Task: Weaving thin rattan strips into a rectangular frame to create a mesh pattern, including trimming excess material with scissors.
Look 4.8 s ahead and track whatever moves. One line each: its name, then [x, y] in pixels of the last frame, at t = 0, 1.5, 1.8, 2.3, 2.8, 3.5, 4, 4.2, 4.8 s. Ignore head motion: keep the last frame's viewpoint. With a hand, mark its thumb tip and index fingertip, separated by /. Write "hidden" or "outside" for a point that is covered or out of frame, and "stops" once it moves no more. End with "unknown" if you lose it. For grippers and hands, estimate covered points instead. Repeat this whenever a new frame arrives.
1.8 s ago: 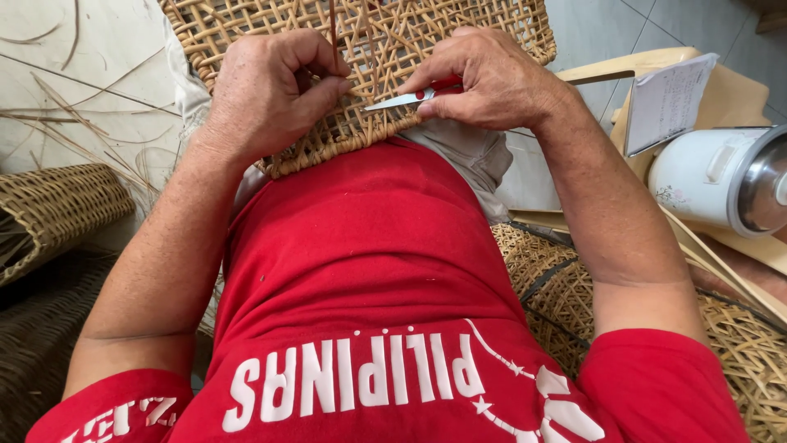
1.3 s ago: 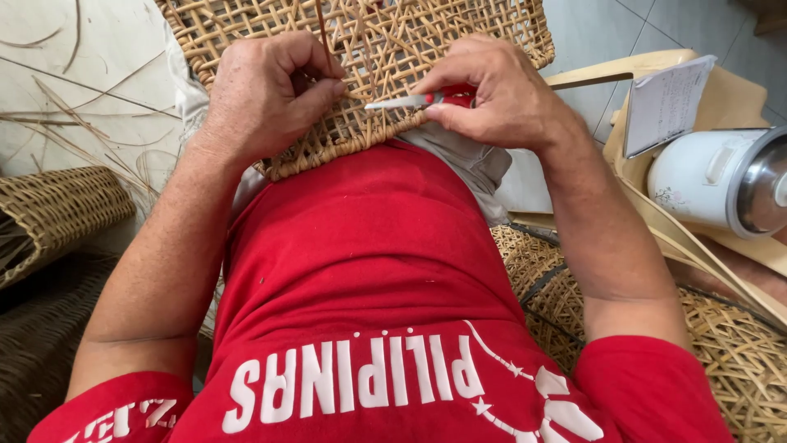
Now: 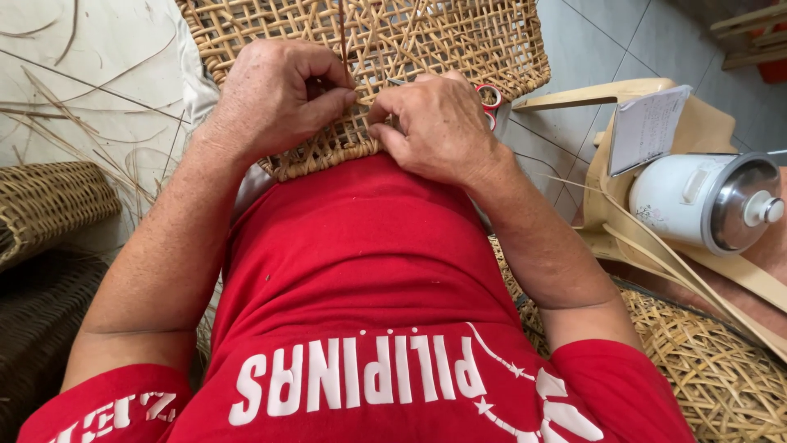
thin rattan strip: [343, 43] [351, 44] [344, 40] [335, 74] [367, 136] [330, 99] [472, 178] [514, 197] [431, 126]
left hand: [345, 95]/[341, 94] [345, 98]/[337, 97] [346, 102]/[346, 92] [345, 93]/[354, 81] [376, 117]/[377, 113] [361, 101]/[350, 102] [347, 96]/[346, 92] [354, 104]/[348, 100] [345, 101]/[367, 103]
right hand: [378, 126]/[383, 128] [381, 108]/[394, 115] [385, 101]/[396, 111] [444, 145]/[445, 149] [442, 164]/[444, 161] [420, 151]/[433, 161] [545, 227]/[543, 238] [611, 260]/[606, 268] [407, 161]/[393, 138]

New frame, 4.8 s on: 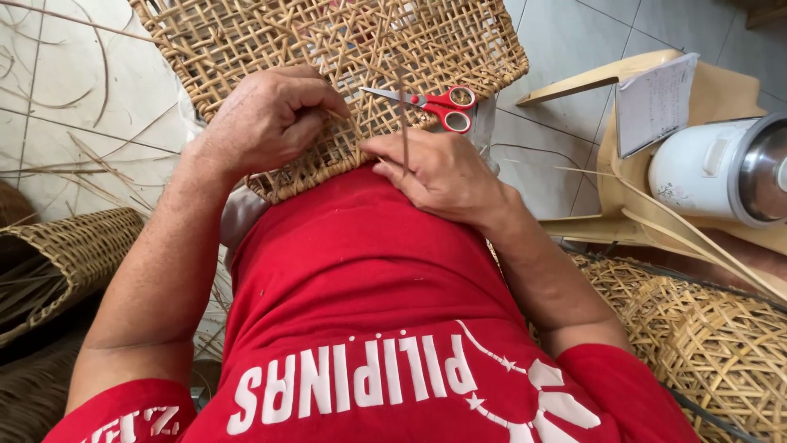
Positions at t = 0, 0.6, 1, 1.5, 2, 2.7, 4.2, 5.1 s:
rectangular woven rattan panel: [341, 60] [333, 56] [339, 55] [337, 69] [337, 69] [338, 70] [345, 82] [340, 76]
thin rattan strip: [403, 129] [405, 149] [422, 148] [389, 137] [354, 240] [348, 112] [400, 133] [321, 120]
left hand: [319, 117]/[340, 116] [329, 122]/[344, 117] [331, 126]/[342, 123] [330, 125]/[336, 119] [338, 123]/[339, 118] [353, 127]/[351, 120] [295, 75]/[304, 63] [327, 137]/[337, 121]
right hand: [384, 166]/[367, 146] [432, 140]/[437, 169] [463, 149]/[464, 174] [377, 143]/[389, 144] [386, 135]/[400, 153] [362, 117]/[386, 130] [414, 94]/[425, 57] [393, 139]/[391, 131]

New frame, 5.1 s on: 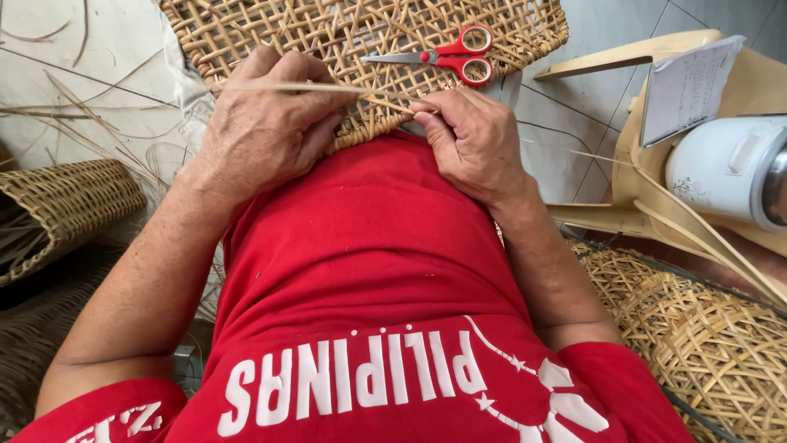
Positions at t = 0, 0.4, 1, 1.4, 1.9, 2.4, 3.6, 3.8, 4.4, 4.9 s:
rectangular woven rattan panel: [366, 39] [366, 36] [370, 37] [375, 38] [385, 44] stops
thin rattan strip: [338, 89] [442, 72] [407, 120] [440, 110] [557, 40] [584, 48] [375, 66] [373, 64] [369, 63] [416, 48]
left hand: [344, 108]/[356, 92] [385, 140]/[396, 116] [383, 133]/[375, 111] [372, 133]/[380, 91] [401, 77]/[402, 72] [369, 35]/[369, 38] [409, 97]/[417, 74] [411, 95]/[421, 75] [398, 90]/[404, 81] [437, 87]/[449, 72]
right hand: [416, 115]/[415, 107] [414, 92]/[411, 85] [417, 123]/[417, 119] [422, 128]/[418, 125] [523, 44]/[517, 33] [622, 60]/[622, 42] [439, 106]/[442, 86] [451, 111]/[443, 87] [460, 120]/[443, 92] [459, 119]/[468, 109]

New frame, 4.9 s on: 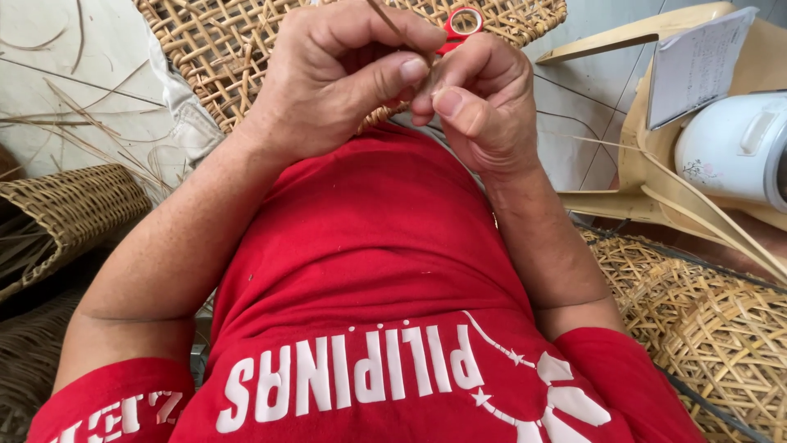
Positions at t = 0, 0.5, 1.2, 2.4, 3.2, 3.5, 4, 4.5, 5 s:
rectangular woven rattan panel: [264, 37] [264, 37] [264, 37] [264, 37] [264, 37] [351, 22] [350, 22] [359, 35] [355, 35]
thin rattan strip: [393, 26] [431, 48] [276, 28] [277, 43] [262, 54] [258, 67] [266, 87] [345, 75] [351, 79]
left hand: [419, 68]/[430, 51] [444, 94]/[456, 78] [333, 58]/[338, 46] [336, 71]/[344, 51] [342, 70]/[345, 50] [344, 72]/[349, 52] [341, 81]/[357, 69] [340, 62]/[352, 57] [343, 63]/[352, 53]
right hand: [444, 100]/[453, 90] [457, 99]/[471, 92] [403, 100]/[390, 70] [361, 97]/[367, 84] [430, 72]/[437, 53] [415, 71]/[427, 14] [410, 75]/[420, 19] [412, 77]/[419, 24] [410, 77]/[409, 32]

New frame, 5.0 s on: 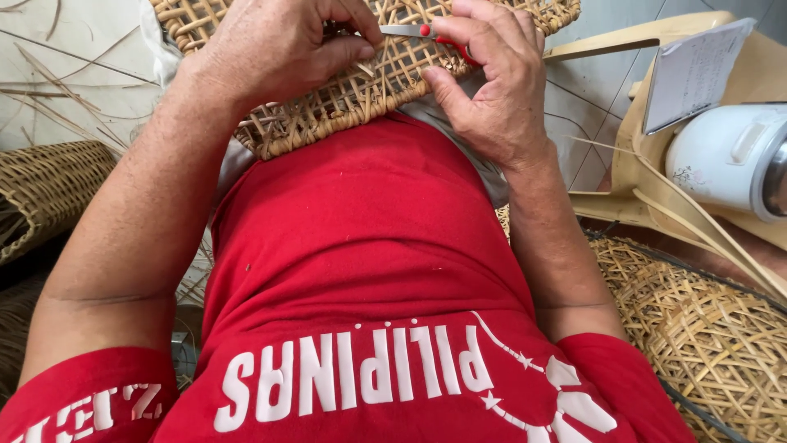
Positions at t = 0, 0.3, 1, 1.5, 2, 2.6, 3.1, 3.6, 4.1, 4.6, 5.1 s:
thin rattan strip: [366, 68] [367, 69] [366, 68] [355, 65] [364, 45] [324, 18] [292, 43] [351, 8] [367, 11] stops
left hand: [359, 51]/[370, 42] [362, 54]/[374, 45] [363, 57]/[373, 42] [352, 16]/[348, 15] [359, 15]/[341, 25] [348, 39]/[348, 33] [367, 53]/[355, 49] [362, 30]/[357, 9] [372, 38]/[369, 22] [367, 39]/[369, 20] [353, 60]/[362, 17]
right hand: [429, 70]/[433, 23] [404, 50]/[404, 47] [363, 59]/[387, 56] [367, 66]/[383, 64] [420, 66]/[414, 41] [427, 76]/[422, 53] [428, 78]/[422, 55] [421, 77]/[420, 56] [420, 77]/[417, 45] [375, 103]/[372, 98] [393, 93]/[406, 102]

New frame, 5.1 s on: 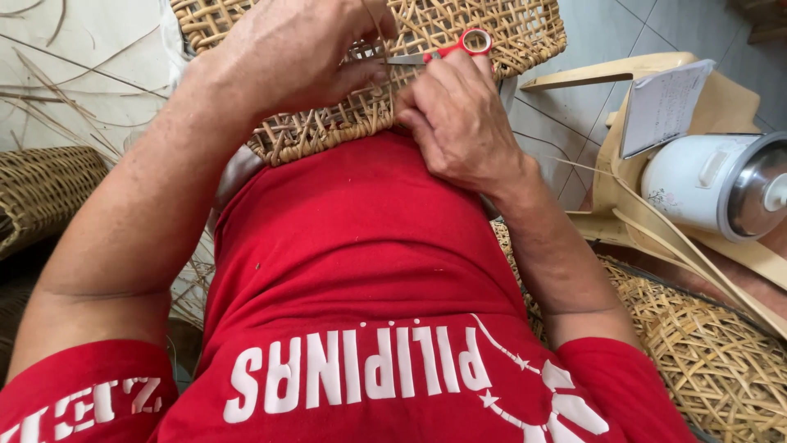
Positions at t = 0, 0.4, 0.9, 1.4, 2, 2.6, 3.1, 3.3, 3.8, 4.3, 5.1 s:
rectangular woven rattan panel: [402, 31] [389, 11] [406, 32] [384, 39] [394, 40] [397, 41] [393, 42] [393, 43] [392, 45] stops
thin rattan strip: [378, 31] [398, 45] [393, 74] [384, 74] [315, 73] [373, 64] [382, 61] [381, 62] [385, 68] [389, 74] [395, 96]
left hand: [366, 74]/[377, 37] [393, 101]/[422, 88] [382, 55]/[383, 47] [370, 50]/[373, 41] [382, 84]/[397, 73] [383, 84]/[379, 67] [378, 31]/[369, 31] [375, 29]/[355, 43] [380, 29]/[385, 26] [381, 25]/[384, 27] [406, 31]/[387, 32]
right hand: [401, 107]/[413, 115] [483, 159]/[481, 167] [414, 113]/[411, 116] [434, 112]/[432, 101] [428, 115]/[428, 105] [428, 115]/[429, 105] [427, 118]/[428, 108] [426, 118]/[428, 109] [426, 119]/[426, 110] [414, 114]/[415, 104] [404, 117]/[403, 105]

